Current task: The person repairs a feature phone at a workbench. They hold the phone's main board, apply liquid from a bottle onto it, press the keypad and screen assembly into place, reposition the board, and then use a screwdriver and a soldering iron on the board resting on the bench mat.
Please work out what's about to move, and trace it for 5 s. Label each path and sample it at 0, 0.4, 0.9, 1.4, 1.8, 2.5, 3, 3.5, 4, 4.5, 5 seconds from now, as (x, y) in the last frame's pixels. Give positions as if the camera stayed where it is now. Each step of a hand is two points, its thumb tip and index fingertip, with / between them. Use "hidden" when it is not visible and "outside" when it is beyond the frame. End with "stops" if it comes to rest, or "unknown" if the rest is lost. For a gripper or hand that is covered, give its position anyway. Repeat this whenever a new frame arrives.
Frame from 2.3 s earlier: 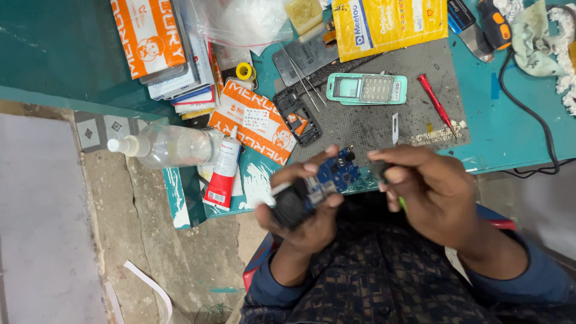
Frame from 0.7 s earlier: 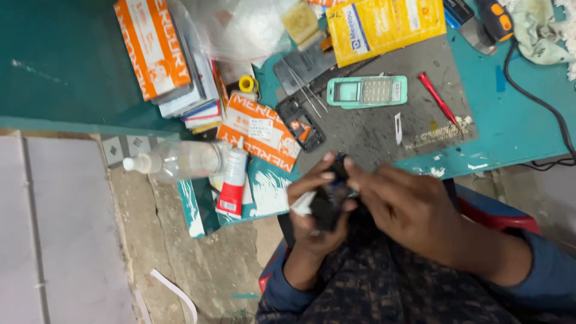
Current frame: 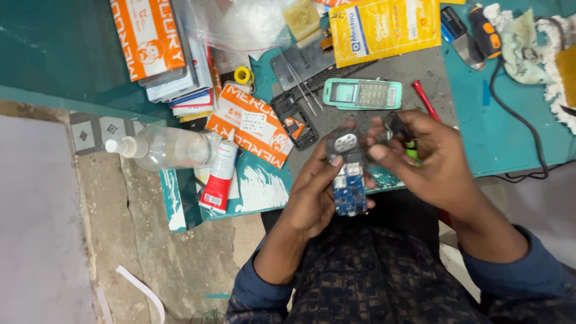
blue phone circuit board: (347, 173) (344, 169) (348, 155) (341, 145) (358, 155) (347, 150) (352, 152) (347, 145) (335, 151) (324, 148) (307, 151)
green and black toothbrush: (408, 147) (391, 143) (399, 141) (404, 118) (439, 143) (429, 150) (437, 144) (422, 146) (428, 137) (429, 146) (441, 154)
left hand: (340, 158)/(351, 125) (355, 169)/(343, 115) (359, 161)/(344, 133) (348, 153)/(351, 131) (367, 179)/(366, 145) (360, 178)/(352, 138) (364, 179)/(354, 135) (362, 177)/(353, 133) (333, 157)/(335, 127) (320, 155)/(311, 126) (304, 159)/(287, 130)
right hand: (378, 156)/(379, 132) (355, 156)/(353, 134) (365, 144)/(365, 126) (405, 115)/(387, 105) (366, 177)/(369, 161) (362, 168)/(367, 154) (367, 170)/(367, 157) (363, 169)/(360, 157) (359, 172)/(365, 164) (370, 171)/(374, 164) (374, 163)/(381, 151)

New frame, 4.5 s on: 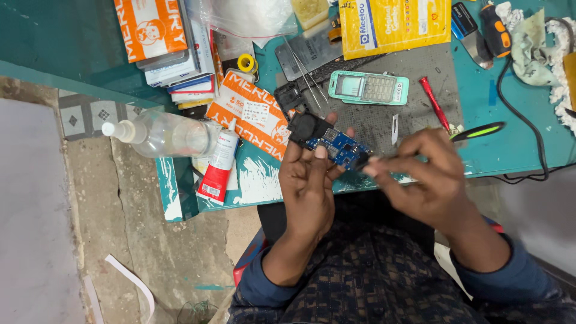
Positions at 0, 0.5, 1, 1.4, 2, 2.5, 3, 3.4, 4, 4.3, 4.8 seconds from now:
blue phone circuit board: (328, 141) (311, 144) (311, 136) (313, 142) (319, 173) (323, 184) (314, 162) (322, 161) (312, 144) (329, 131) (344, 156)
green and black toothbrush: (434, 143) (446, 152) (393, 154) (407, 156) (345, 141) (362, 129) (357, 185) (374, 157) (426, 59) (438, 62) (438, 62)
left hand: (324, 148)/(316, 118) (308, 152)/(291, 121) (303, 144)/(294, 109) (333, 155)/(295, 116) (346, 182)/(293, 151) (350, 190)/(296, 175) (336, 169)/(289, 146) (347, 171)/(307, 144) (329, 154)/(298, 118) (344, 139)/(324, 113) (343, 178)/(314, 129)
right hand: (374, 166)/(378, 159) (378, 158)/(386, 147) (380, 158)/(377, 139) (385, 151)/(387, 127) (383, 174)/(399, 164) (383, 179)/(390, 175) (372, 185)/(376, 170) (374, 165)/(384, 149) (410, 56)/(415, 33) (357, 144)/(355, 124) (367, 150)/(356, 143)

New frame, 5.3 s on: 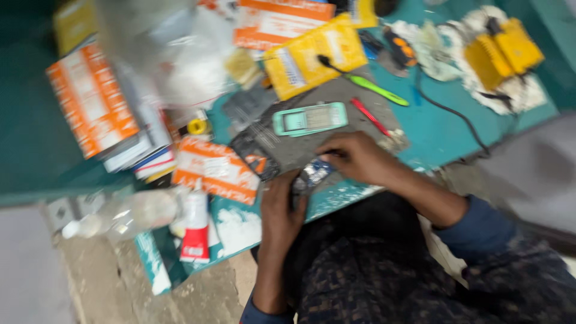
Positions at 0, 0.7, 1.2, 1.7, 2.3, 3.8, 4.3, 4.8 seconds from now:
yellow-handled soldering iron: (502, 41) (510, 71) (449, 184) (316, 214) (322, 219) (348, 230) stops
silver scalpel blade: (342, 147) (342, 147) (342, 147) (342, 147) (342, 147) (410, 191) (388, 190) (364, 201)
left hand: (304, 194)/(297, 169) (307, 193)/(292, 181) (407, 221)/(408, 192) (326, 226)/(341, 216) (330, 236)/(346, 228) (345, 242)/(349, 237) (343, 243)/(341, 228) (344, 245)/(346, 243)
right hand: (323, 160)/(318, 151) (511, 83)/(521, 75) (469, 209)/(469, 213) (354, 155)/(351, 148) (354, 145)/(338, 136) (390, 187)/(387, 179) (391, 194)/(392, 187) (378, 213)/(370, 202)

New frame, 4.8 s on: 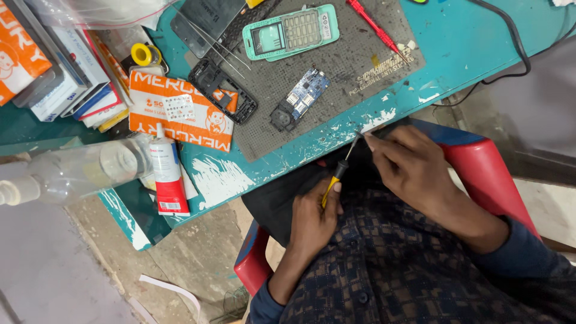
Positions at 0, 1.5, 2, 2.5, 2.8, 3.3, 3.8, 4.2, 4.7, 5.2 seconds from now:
silver scalpel blade: (361, 135) (361, 135) (364, 130) (366, 123) (363, 120) (366, 123) (367, 128) (369, 120) (369, 129) (359, 137)
left hand: (338, 184)/(341, 182) (334, 190)/(326, 168) (331, 188)/(329, 177) (331, 188)/(323, 192) (326, 186)/(325, 194) (331, 189)/(327, 192) (334, 192)/(323, 199) (332, 193)/(322, 200) stops

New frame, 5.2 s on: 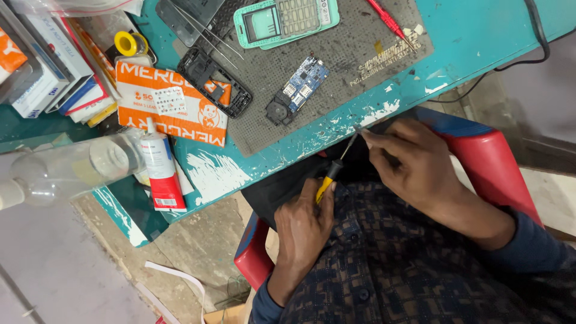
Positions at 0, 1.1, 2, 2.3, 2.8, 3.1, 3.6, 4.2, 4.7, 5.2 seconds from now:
yellow-handled soldering iron: (334, 170) (331, 168) (327, 166) (327, 167) (326, 167) (327, 166) (303, 170) (372, 146) (482, 257) (413, 180)
silver scalpel blade: (360, 130) (367, 119) (367, 111) (360, 123) (357, 115) (356, 118) outside outside stops
left hand: (331, 186)/(319, 196) (323, 181)/(318, 191) (324, 182)/(315, 170) (322, 185)/(315, 171) (323, 180)/(318, 178) (323, 180)/(318, 178) (309, 180)/(319, 174) (382, 162)/(390, 156) (297, 145)/(277, 133) (301, 117)/(276, 89)
right hand: (374, 146)/(366, 127) (378, 137)/(371, 123) (376, 133)/(365, 116) (372, 138)/(361, 122) (368, 133)/(359, 119) (371, 132)/(360, 119) (485, 11)/(481, 3) (400, 175)/(394, 132) (543, 252)/(500, 217) unknown

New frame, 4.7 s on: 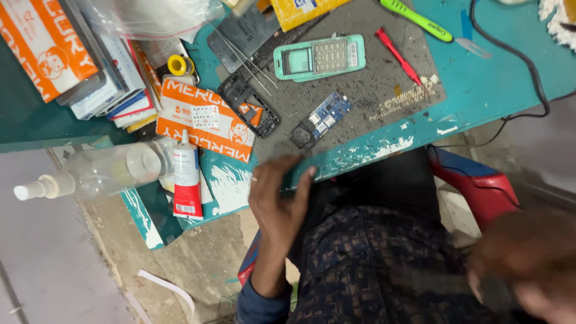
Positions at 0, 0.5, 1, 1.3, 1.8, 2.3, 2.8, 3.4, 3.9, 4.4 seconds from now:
blue phone circuit board: (321, 121) (326, 120) (331, 126) stops
yellow-handled soldering iron: (486, 293) (422, 213) (378, 159) (372, 155) (372, 150) (381, 146) (378, 142) (379, 143) (369, 149) (368, 145)
left hand: (314, 170)/(298, 157) (320, 145)/(301, 119) (321, 150)/(307, 128) stops

